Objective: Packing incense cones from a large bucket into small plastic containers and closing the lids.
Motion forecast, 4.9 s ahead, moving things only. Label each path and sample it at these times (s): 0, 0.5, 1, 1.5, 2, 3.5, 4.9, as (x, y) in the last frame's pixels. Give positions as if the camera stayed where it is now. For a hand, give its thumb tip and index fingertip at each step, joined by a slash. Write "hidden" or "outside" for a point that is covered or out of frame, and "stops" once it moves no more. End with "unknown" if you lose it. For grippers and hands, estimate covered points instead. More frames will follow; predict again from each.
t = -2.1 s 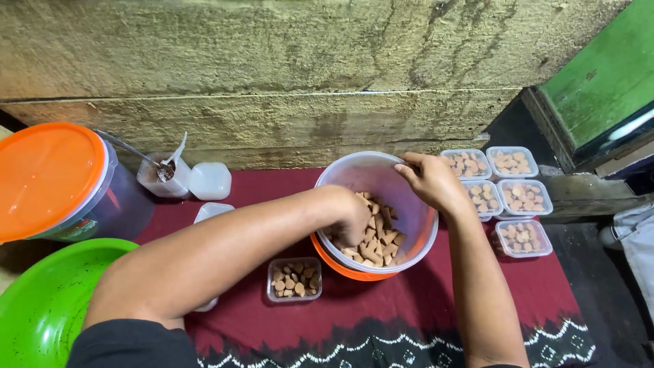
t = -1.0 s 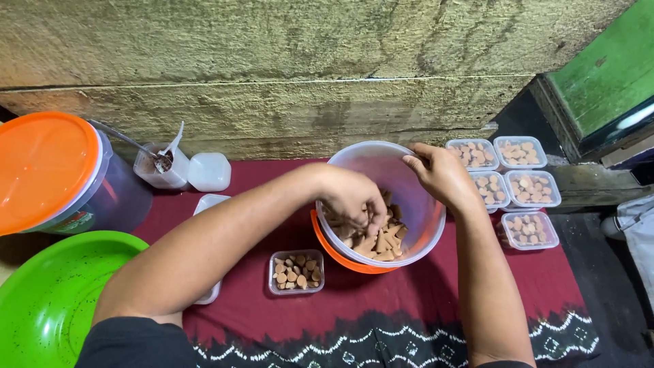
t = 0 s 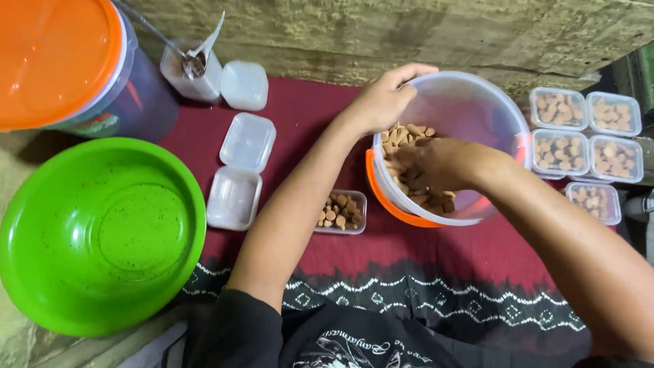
clear bucket with orange handle: (450, 150) (455, 145) (458, 136) (458, 136) (458, 136) (458, 136) (469, 129)
left hand: (408, 91)/(434, 70) (424, 89)/(448, 65) (331, 142)/(344, 131) (308, 162)/(323, 160) (313, 169)/(327, 168) (339, 159)/(348, 151) (398, 153)/(395, 158)
right hand: (425, 179)/(396, 166) (459, 150)/(450, 146) (487, 149)/(487, 130) (439, 128)/(435, 127) (472, 110)/(461, 86) (472, 231)/(468, 213) (501, 148)/(515, 101)

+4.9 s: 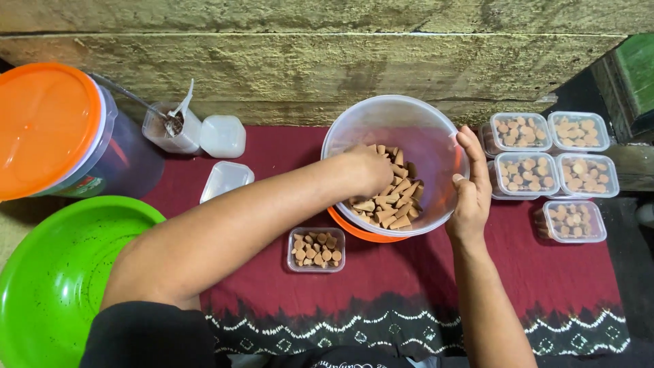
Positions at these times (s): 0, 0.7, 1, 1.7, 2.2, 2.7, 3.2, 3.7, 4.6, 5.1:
clear bucket with orange handle: (394, 168) (392, 178) (389, 181) (386, 174) (385, 171) (388, 171) (386, 175) (391, 173) (393, 169) (391, 165)
left hand: (370, 185)/(369, 190) (388, 176)/(389, 182) (370, 182)/(377, 163) (306, 241)/(303, 239) (305, 249)/(308, 244) (303, 248)/(304, 245) (307, 247)/(308, 224) (310, 239)/(309, 207) (381, 176)/(388, 176) (388, 171)/(387, 174)
right hand: (453, 177)/(458, 132) (455, 182)/(457, 137) (458, 185)/(462, 139) (461, 182)/(459, 138) (460, 184)/(456, 138) (456, 187)/(456, 139) (451, 192)/(449, 147) (453, 192)/(455, 143) (423, 99)/(416, 105) (422, 97)/(414, 100)

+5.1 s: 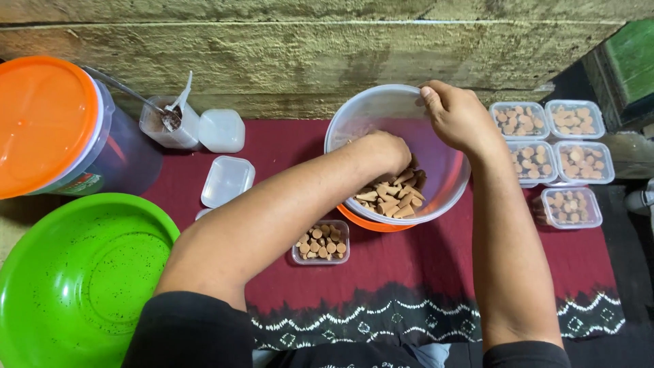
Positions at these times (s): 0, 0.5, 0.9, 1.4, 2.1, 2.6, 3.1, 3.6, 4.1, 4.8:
clear bucket with orange handle: (398, 157) (398, 162) (399, 163) (398, 164) (400, 165) (403, 166) (405, 170) (403, 156) (395, 160) (395, 160)
brown incense cone: hidden hidden hidden hidden hidden hidden hidden hidden (358, 240) (312, 250)
left hand: (392, 165)/(390, 168) (387, 157)/(386, 160) (391, 144)/(404, 145) (328, 271)/(336, 259) (332, 261)/(336, 257) (330, 183)/(341, 161) (345, 173)/(336, 183) (339, 166)/(332, 174) (299, 237)/(305, 221) (309, 253)/(321, 224)
right hand: (428, 90)/(419, 93) (429, 146)/(421, 135) (429, 152)/(422, 138) (432, 153)/(424, 141) (434, 154)/(425, 144) (394, 169)/(377, 163) (392, 161)/(401, 167) (380, 158)/(379, 144) (367, 250)/(361, 225) (318, 259)/(314, 254)

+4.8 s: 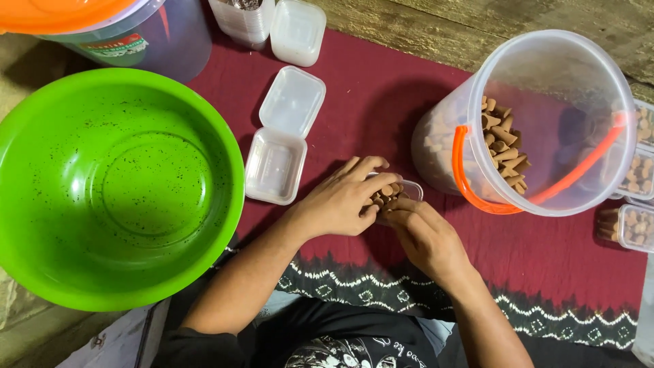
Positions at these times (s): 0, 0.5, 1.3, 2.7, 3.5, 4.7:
left hand: (370, 208)/(395, 179) (371, 212)/(400, 184) (368, 185)/(387, 183) (363, 190)/(382, 186) (358, 200)/(371, 192) (362, 202)/(371, 188)
right hand: (386, 220)/(385, 214) (397, 226)/(384, 227) (413, 231)/(397, 218) (523, 128)/(508, 123) (560, 194)/(549, 169) (379, 189)/(382, 200)

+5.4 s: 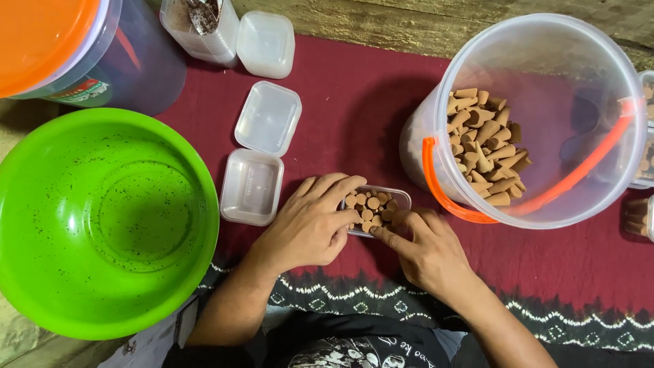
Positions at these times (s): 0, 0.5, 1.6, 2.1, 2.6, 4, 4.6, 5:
clear bucket with orange handle: (529, 123) (529, 123) (544, 127) (529, 127) (523, 130) (513, 123) (515, 118) (514, 118)
left hand: (342, 224)/(353, 222) (338, 226)/(350, 224) (475, 101)/(466, 95) (477, 105)/(472, 98) (482, 137)/(489, 138) (360, 237)/(360, 234) (351, 235)/(355, 228) (352, 214)/(352, 165)
right hand: (396, 234)/(374, 228) (481, 282)/(472, 272) (614, 54)/(611, 30) (587, 66)/(603, 33) (587, 76)/(602, 37) (577, 76)/(594, 43) (578, 71)/(599, 37) (608, 119)/(610, 101)

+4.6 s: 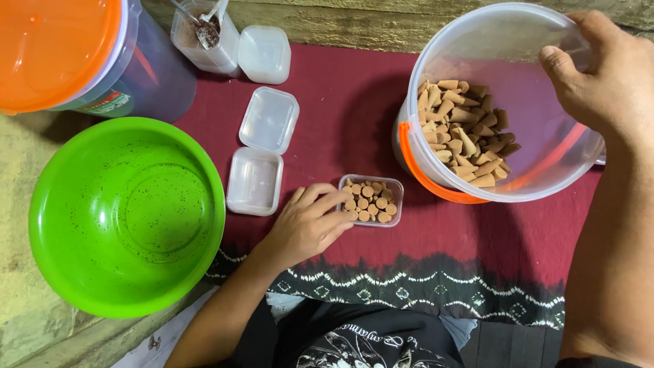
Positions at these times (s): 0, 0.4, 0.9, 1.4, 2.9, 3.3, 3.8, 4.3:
small clear container of incense cones: (370, 200) (370, 200) (370, 200) (370, 200) (358, 192) (364, 194) stops
left hand: (348, 224)/(351, 217) (348, 205)/(345, 159) (353, 164)/(363, 143) (434, 75)/(459, 65) (331, 209)/(341, 194) (336, 214)/(349, 188) (348, 215)/(352, 189) (352, 215)/(354, 187)
right hand: (557, 53)/(573, 19) (577, 94)/(574, 76) (517, 101)/(499, 85) (496, 120)/(493, 123) (342, 189)/(341, 194) (381, 196)/(376, 191) (370, 207)/(361, 182) (384, 221)/(392, 173)

